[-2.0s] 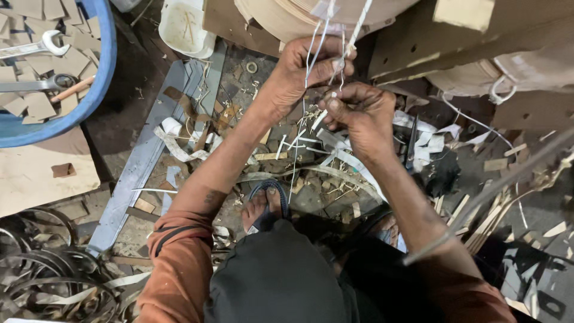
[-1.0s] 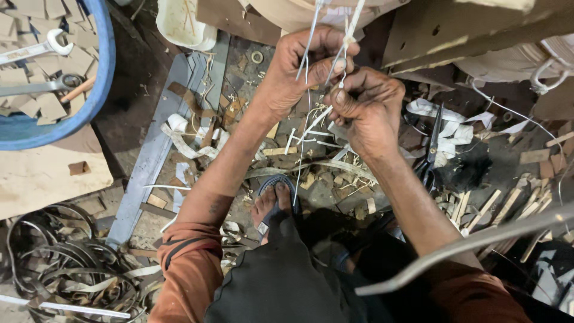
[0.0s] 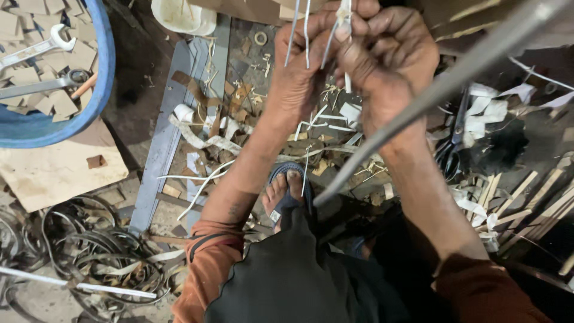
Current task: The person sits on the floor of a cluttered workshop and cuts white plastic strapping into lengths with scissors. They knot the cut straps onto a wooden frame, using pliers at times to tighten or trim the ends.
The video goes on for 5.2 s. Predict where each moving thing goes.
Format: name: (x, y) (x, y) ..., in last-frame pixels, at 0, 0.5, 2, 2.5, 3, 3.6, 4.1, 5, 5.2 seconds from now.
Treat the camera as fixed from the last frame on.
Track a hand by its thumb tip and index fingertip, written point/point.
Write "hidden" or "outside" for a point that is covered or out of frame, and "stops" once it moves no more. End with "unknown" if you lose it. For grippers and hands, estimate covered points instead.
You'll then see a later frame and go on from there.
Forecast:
short white sleeve tube: (347, 79) (352, 40) hidden hidden hidden (351, 13) stops
short white sleeve tube: hidden (318, 119) (318, 119) (318, 119) (318, 119) (318, 119) (309, 92) (292, 90) (293, 91)
white wrapped lead wire: (343, 13) (326, 42) (316, 60) hidden hidden (332, 14) (312, 6) (313, 15) (318, 16)
left hand: (341, 32)/(354, 30) (337, 22)/(336, 24) unknown
right hand: (345, 44)/(377, 24) (343, 39)/(353, 44) (374, 26)/(344, 63) unknown

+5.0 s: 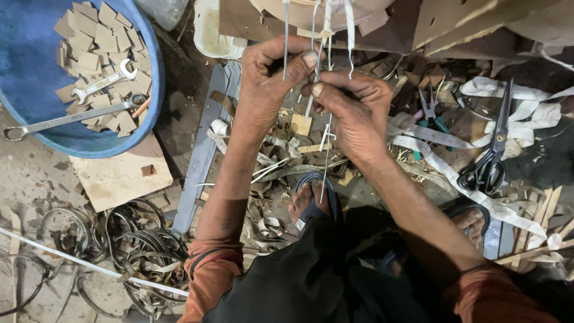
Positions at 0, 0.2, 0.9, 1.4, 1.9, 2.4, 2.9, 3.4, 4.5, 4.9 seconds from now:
short white sleeve tube: (310, 102) (311, 103) (316, 56) (308, 55) hidden hidden hidden hidden hidden hidden
white wrapped lead wire: (326, 34) (330, 34) (328, 37) (321, 33) (313, 62) (308, 72) (311, 74) hidden hidden (311, 68)
left hand: (311, 59)/(316, 55) (313, 60)/(316, 54) (305, 44)/(320, 45) (303, 34)/(318, 44) (309, 39)/(309, 52) (290, 41)/(285, 52) (308, 55)/(291, 58) (285, 57)/(282, 74) unknown
right hand: (318, 90)/(320, 78) (319, 88)/(320, 76) (309, 78)/(305, 84) (315, 73)/(302, 79) (314, 72)/(292, 86) (309, 80)/(295, 88) (301, 85)/(302, 85) (317, 76)/(308, 91) (304, 76)/(287, 100) (302, 80)/(294, 88)

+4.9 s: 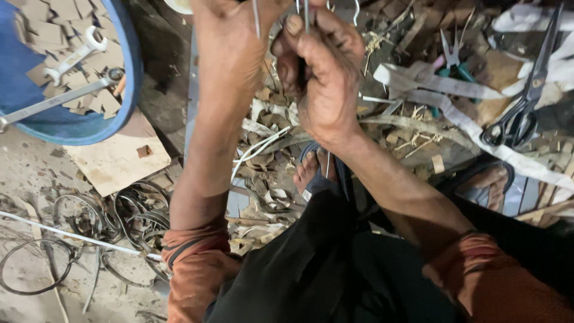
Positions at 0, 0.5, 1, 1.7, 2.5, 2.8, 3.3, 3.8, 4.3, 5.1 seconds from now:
white wrapped lead wire: (307, 13) outside outside outside outside outside outside outside outside outside
left hand: outside/(265, 6) outside outside outside outside outside outside outside outside outside
right hand: (296, 31)/(288, 43) outside outside (334, 2)/outside outside (325, 1)/outside (336, 4)/outside outside outside (311, 8)/outside

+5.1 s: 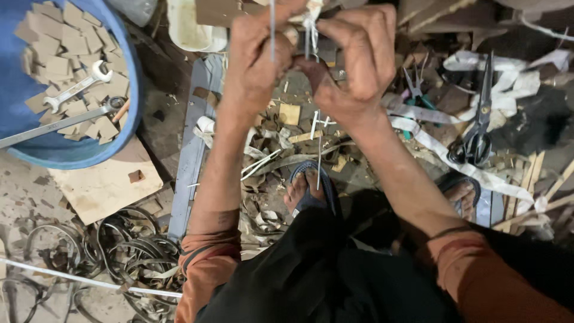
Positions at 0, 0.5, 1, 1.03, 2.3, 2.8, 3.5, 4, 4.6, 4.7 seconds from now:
green-handled pliers: (415, 92) (415, 92) (415, 92) (415, 92) (412, 103) (411, 92) (375, 77) (383, 21) (373, 7) (367, 11)
white wrapped lead wire: (312, 11) (311, 28) hidden hidden (309, 13) (319, 2) (329, 4) outside outside outside
left hand: (285, 40)/(307, 6) (282, 31)/(294, 16) (270, 40)/(268, 62) (268, 41)/(266, 65) (300, 45)/(332, 43) (319, 33)/(326, 38) (340, 35)/(340, 25) (333, 31)/(332, 28) (330, 34)/(335, 32) (329, 35)/(332, 33)
right hand: (290, 53)/(326, 23) (290, 42)/(289, 46) (285, 98)/(291, 96) (284, 102)/(291, 99) (409, 118)/(421, 112) (408, 98)/(419, 92) (390, 123)/(367, 102) (382, 56)/(361, 15) (387, 45)/(363, 31) (386, 51)/(355, 36)

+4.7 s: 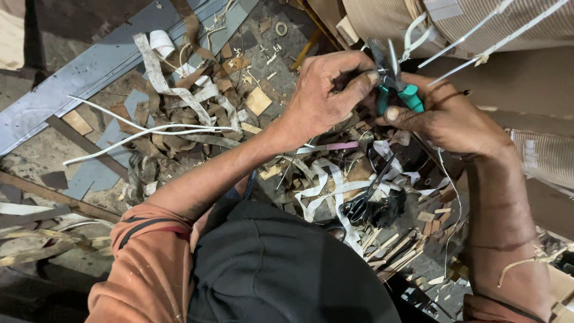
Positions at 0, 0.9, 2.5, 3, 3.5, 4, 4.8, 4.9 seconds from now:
green-handled pliers: (395, 83) (391, 73) (372, 91) (378, 90) (376, 78) (381, 69) (345, 85) (348, 85)
white wrapped lead wire: (482, 57) (482, 57) hidden hidden (419, 60) (435, 63) stops
left hand: (372, 78)/(370, 77) (341, 36)/(348, 33) unknown
right hand: (386, 119)/(370, 91) (375, 89)/(397, 94) (345, 90)/(348, 84) (373, 99)/(376, 97) (358, 83)/(382, 70) (359, 76)/(405, 60) (314, 116)/(326, 89) (319, 114)/(324, 97)

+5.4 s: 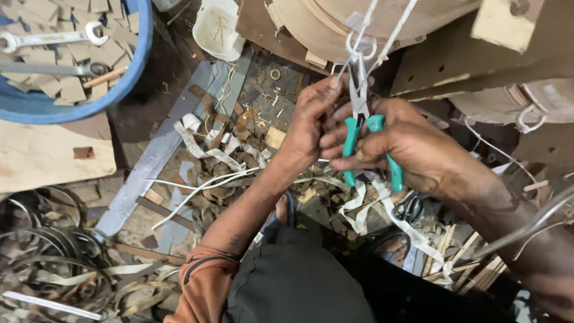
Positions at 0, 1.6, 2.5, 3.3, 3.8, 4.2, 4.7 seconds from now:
green-handled pliers: (361, 109) (350, 92) hidden (421, 179) (421, 179) hidden hidden
short white sleeve tube: hidden hidden hidden (326, 161) (342, 148) (360, 133) (362, 107)
white wrapped lead wire: hidden hidden hidden hidden outside outside (399, 42)
left hand: (337, 84)/(354, 87) (342, 73)/(361, 78) outside unknown
right hand: (357, 149)/(340, 123) (321, 113)/(320, 101) (389, 224)/(390, 204) (339, 165)/(337, 157) (318, 159)/(318, 145) (362, 130)/(354, 122) (368, 104)/(369, 99)

